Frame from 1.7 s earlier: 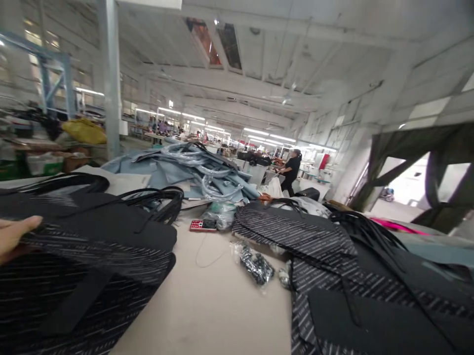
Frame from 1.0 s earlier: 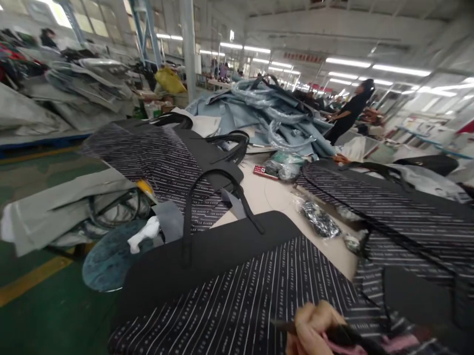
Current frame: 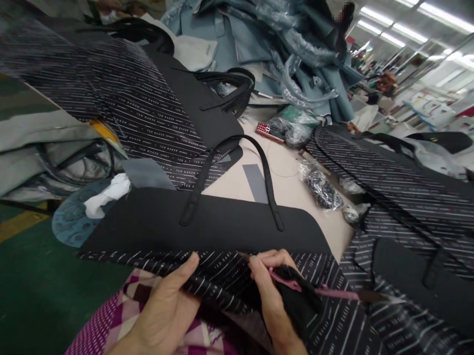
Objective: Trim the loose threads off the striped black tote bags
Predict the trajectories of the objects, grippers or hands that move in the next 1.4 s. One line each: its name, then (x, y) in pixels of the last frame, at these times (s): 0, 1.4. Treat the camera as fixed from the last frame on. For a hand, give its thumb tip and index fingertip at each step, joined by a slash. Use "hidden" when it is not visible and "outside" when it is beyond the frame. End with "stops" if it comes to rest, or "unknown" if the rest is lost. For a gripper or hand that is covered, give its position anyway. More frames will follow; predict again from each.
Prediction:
left hand: (200, 257)/(195, 237) (207, 251)/(206, 239)
right hand: (254, 253)/(258, 274) (264, 254)/(268, 274)

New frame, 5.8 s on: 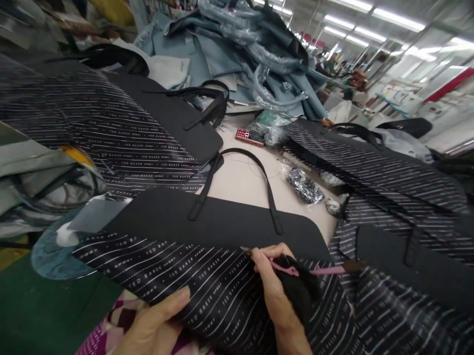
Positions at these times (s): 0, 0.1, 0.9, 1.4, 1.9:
left hand: (190, 289)/(187, 259) (197, 271)/(191, 249) (217, 245)/(213, 237) (216, 246)/(212, 235) (223, 253)/(211, 238)

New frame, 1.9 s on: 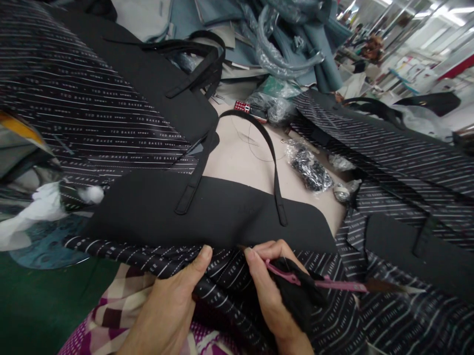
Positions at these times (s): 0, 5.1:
striped black tote bag panel: (215, 250) (441, 135)
striped black tote bag panel: (111, 91) (201, 269)
thread snips with pink strap: (268, 264) (303, 295)
left hand: (219, 250)/(204, 231) (161, 290)/(149, 252)
right hand: (252, 246)/(256, 269) (290, 275)/(283, 299)

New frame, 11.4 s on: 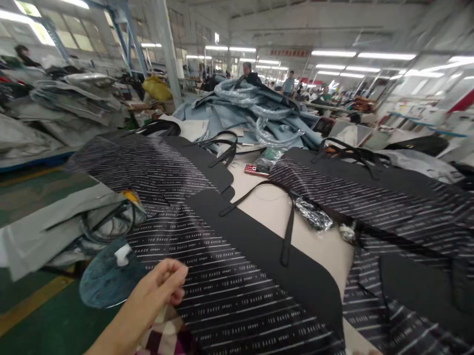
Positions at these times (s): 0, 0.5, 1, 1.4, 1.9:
striped black tote bag panel: (241, 271) (230, 275) (233, 293) (236, 293) (236, 296)
thread snips with pink strap: hidden (305, 320) (285, 307) (281, 310) (280, 309)
left hand: (193, 258)/(184, 273) (193, 288)/(191, 283) (204, 292)/(195, 270) (232, 284)/(230, 288) (226, 285)/(225, 282)

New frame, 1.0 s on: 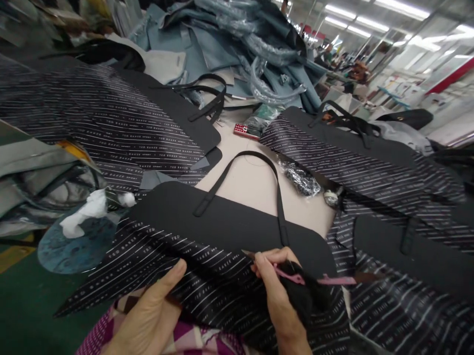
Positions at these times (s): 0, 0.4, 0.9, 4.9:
striped black tote bag panel: (218, 256) (222, 256) (221, 258) (328, 143)
striped black tote bag panel: (130, 116) (130, 116) (130, 116) (159, 122)
left hand: (187, 259)/(175, 238) (217, 249)/(215, 252) (211, 250)/(209, 247) (123, 74)/(133, 86)

